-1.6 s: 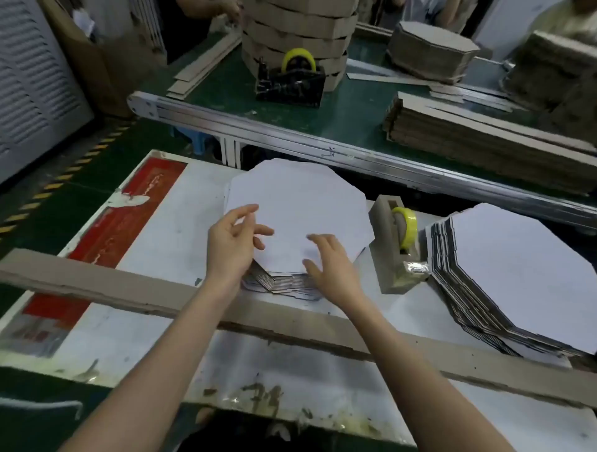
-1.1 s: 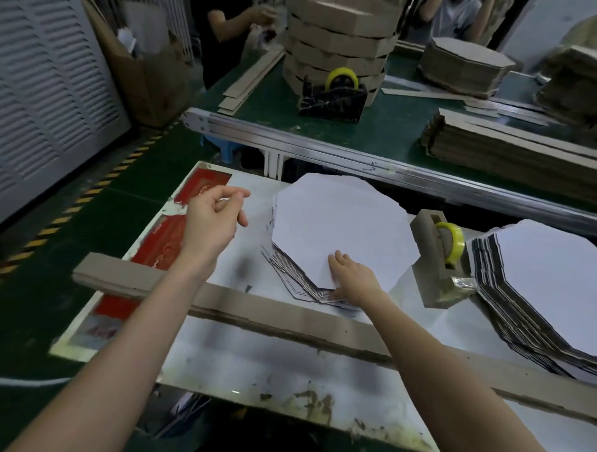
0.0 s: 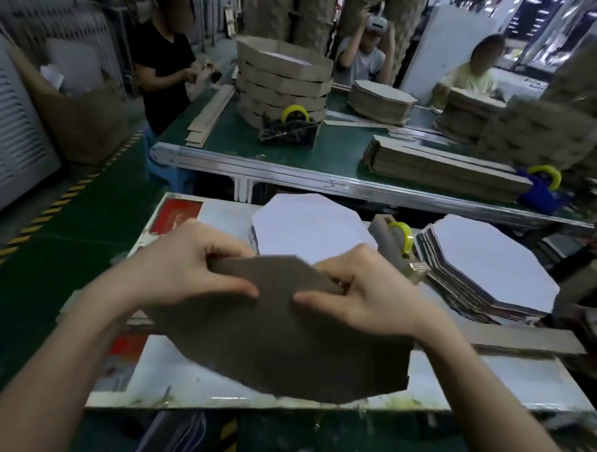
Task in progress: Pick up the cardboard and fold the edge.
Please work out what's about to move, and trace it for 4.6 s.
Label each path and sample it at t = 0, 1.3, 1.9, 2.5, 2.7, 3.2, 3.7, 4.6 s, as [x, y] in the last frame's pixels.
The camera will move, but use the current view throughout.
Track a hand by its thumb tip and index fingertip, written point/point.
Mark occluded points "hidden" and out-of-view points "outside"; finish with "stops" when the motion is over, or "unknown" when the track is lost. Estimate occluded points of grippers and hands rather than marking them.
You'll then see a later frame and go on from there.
octagonal cardboard panel: [285, 331] [307, 337] [324, 300] [307, 291] [294, 287] [311, 283] [347, 285] [310, 295]
long creased cardboard strip: [494, 336] [284, 262] [401, 193] [338, 220] [276, 211] [280, 214] [363, 200] [350, 216]
left hand: [260, 292]/[268, 277] [278, 302]/[294, 276] [331, 259]/[325, 164] [283, 256]/[239, 159] [275, 254]/[228, 159] [303, 255]/[269, 162] [346, 265]/[346, 174] [297, 266]/[302, 258]
right hand: [298, 293]/[323, 303] [284, 279]/[287, 259] [412, 224]/[410, 191] [366, 227]/[348, 235] [355, 266]/[362, 284] [371, 280]/[374, 301] [311, 148]/[309, 173] [358, 199]/[353, 209]

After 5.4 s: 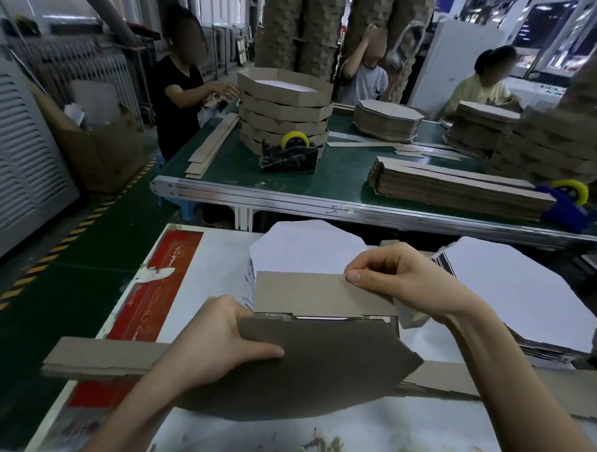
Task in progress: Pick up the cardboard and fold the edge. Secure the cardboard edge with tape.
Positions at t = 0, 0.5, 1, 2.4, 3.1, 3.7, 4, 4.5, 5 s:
octagonal cardboard panel: [298, 368] [297, 370] [294, 369] [320, 372] [376, 345] [373, 343] [374, 341] [373, 341] [337, 358]
long creased cardboard strip: [336, 295] [320, 300] [321, 299] [360, 311] [407, 294] [412, 290] [414, 290] [411, 291] [383, 296]
piece of clear tape: hidden hidden hidden hidden hidden [431, 290] [434, 302] [428, 306] [380, 276]
left hand: [284, 349]/[269, 346] [288, 347]/[265, 309] [282, 350]/[262, 353] [330, 326]/[342, 302] [386, 304]/[391, 291] [391, 302]/[394, 288] [393, 301]/[395, 287] [390, 300]/[394, 287] [351, 308]/[359, 289]
right hand: [350, 275]/[342, 284] [330, 279]/[325, 287] [342, 276]/[335, 284] [371, 246]/[363, 250] [413, 299]/[422, 301] [444, 306]/[442, 306] [440, 313]/[434, 313] [422, 315]/[418, 320] [378, 275]/[388, 256]

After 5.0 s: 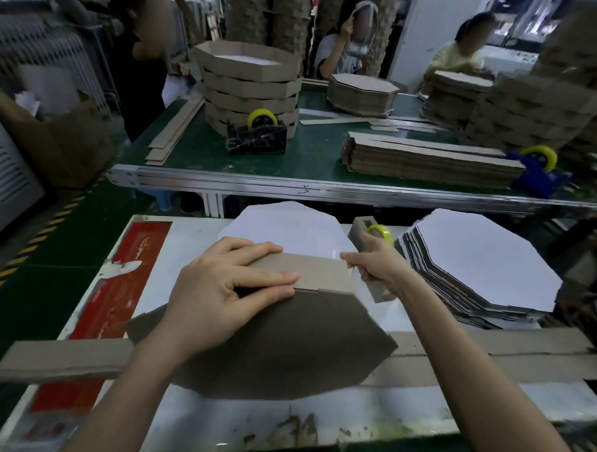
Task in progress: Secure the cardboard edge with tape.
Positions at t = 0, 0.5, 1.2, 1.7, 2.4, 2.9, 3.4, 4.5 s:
octagonal cardboard panel: [275, 342] [231, 363] [217, 375] [221, 380] [218, 385] [221, 380] [228, 374] [244, 366]
long creased cardboard strip: [325, 274] [271, 288] [277, 290] [287, 292] [288, 296] stops
piece of clear tape: [345, 253] [262, 235] [244, 314] [253, 319] [250, 328] [249, 325] hidden hidden
left hand: [289, 289]/[302, 268] [246, 302]/[250, 275] [240, 308]/[249, 269] [233, 306]/[264, 286] [235, 308]/[269, 284] [259, 313]/[271, 284] [257, 312]/[270, 283] [286, 332]/[278, 246]
right hand: [342, 253]/[355, 233] [292, 241]/[265, 236] [283, 327]/[246, 327] [285, 339]/[250, 333] [278, 344]/[244, 329] [277, 340]/[244, 332] [291, 304]/[286, 268] [276, 320]/[276, 270]

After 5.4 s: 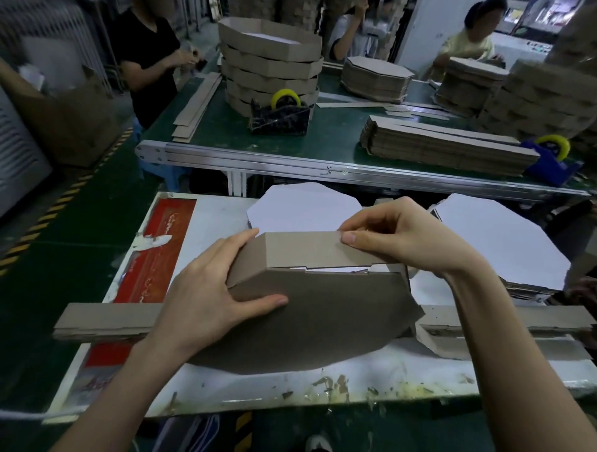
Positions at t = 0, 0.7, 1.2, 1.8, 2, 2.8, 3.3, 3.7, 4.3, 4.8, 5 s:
octagonal cardboard panel: [298, 322] [296, 323] [308, 328] [340, 317] [359, 304] [382, 290] [380, 289] [372, 293] [358, 293] [350, 289] [333, 298]
long creased cardboard strip: [322, 250] [315, 259] [346, 270] [388, 251] [400, 237] [413, 229] [411, 227] [407, 227] [390, 226] [381, 223] [364, 228]
piece of clear tape: hidden hidden hidden hidden hidden [421, 240] [419, 256] [420, 255] [421, 259] [373, 228] [356, 190]
left hand: [286, 302]/[259, 224] [305, 279]/[295, 234] [336, 281]/[340, 245] [367, 262]/[367, 236] [381, 245]/[378, 225] [399, 234]/[394, 222] [396, 233]/[393, 221] [391, 234]/[388, 220] [370, 236]/[372, 220] [358, 236]/[362, 219] [337, 244]/[344, 222]
right hand: [344, 234]/[337, 237] [325, 245]/[319, 243] [344, 253]/[335, 247] [417, 237]/[416, 236] [415, 251]/[419, 249] [429, 243]/[428, 245] [420, 262]/[418, 265] [422, 261]/[421, 263] [426, 264]/[425, 269] [378, 229]/[368, 216] [356, 199]/[352, 180]

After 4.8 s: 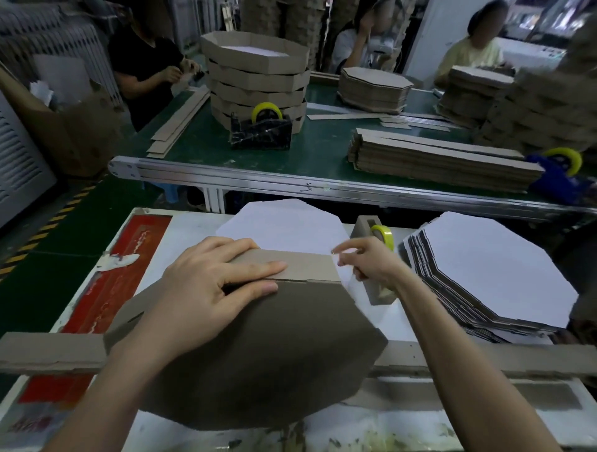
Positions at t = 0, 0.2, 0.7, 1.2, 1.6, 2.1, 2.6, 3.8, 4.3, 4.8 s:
octagonal cardboard panel: [257, 349] [233, 361] [197, 389] [195, 390] [200, 389] [203, 389] [200, 388] [226, 378] [250, 376] [212, 398]
long creased cardboard strip: [306, 267] [283, 273] [239, 288] [267, 281] [269, 283] [259, 283] [257, 283] [269, 281] [284, 281] [243, 307]
piece of clear tape: [337, 256] [300, 219] [233, 249] [231, 303] [237, 324] [242, 316] [239, 311] [259, 304] hidden hidden
left hand: [274, 283]/[287, 259] [247, 292]/[262, 264] [222, 312]/[203, 267] [219, 304]/[241, 268] [218, 297]/[248, 266] [214, 301]/[250, 270] [216, 293]/[245, 268] [254, 349]/[257, 245] [275, 335]/[256, 259] [197, 364]/[189, 279]
right hand: [343, 258]/[332, 243] [300, 229]/[297, 207] [269, 269]/[238, 247] [261, 329]/[240, 297] [266, 348]/[234, 329] [292, 301]/[273, 304] [245, 308]/[248, 303] [290, 272]/[283, 263] [312, 275]/[338, 311] [274, 290]/[281, 291]

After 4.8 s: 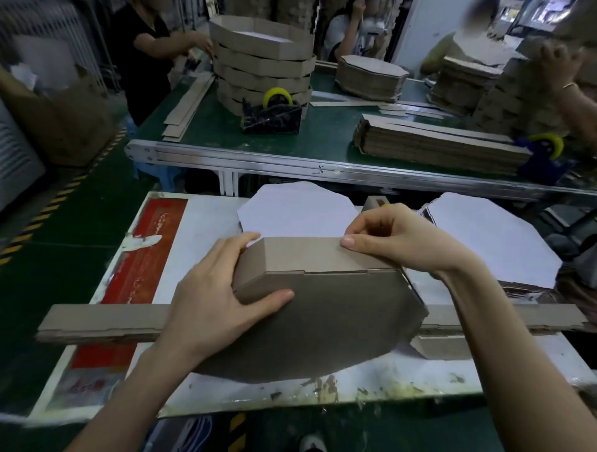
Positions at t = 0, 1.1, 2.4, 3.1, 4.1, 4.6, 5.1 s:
octagonal cardboard panel: [303, 324] [343, 309] [385, 288] [341, 299] [296, 323] stops
long creased cardboard strip: [317, 254] [395, 250] [423, 232] [376, 234] [314, 242] [350, 242] [349, 241]
piece of clear tape: hidden hidden [411, 250] [378, 204] [321, 254] [323, 270] [330, 268]
left hand: [293, 295]/[265, 234] [372, 257]/[374, 239] [408, 237]/[402, 225] [342, 247]/[345, 228] [317, 263]/[308, 222] [312, 258]/[332, 225] [313, 259]/[328, 232]
right hand: [344, 239]/[340, 244] [413, 232]/[410, 239] [412, 264]/[411, 270] [366, 211]/[373, 190] [353, 249]/[330, 254] [355, 276]/[330, 279] [359, 273]/[360, 290]

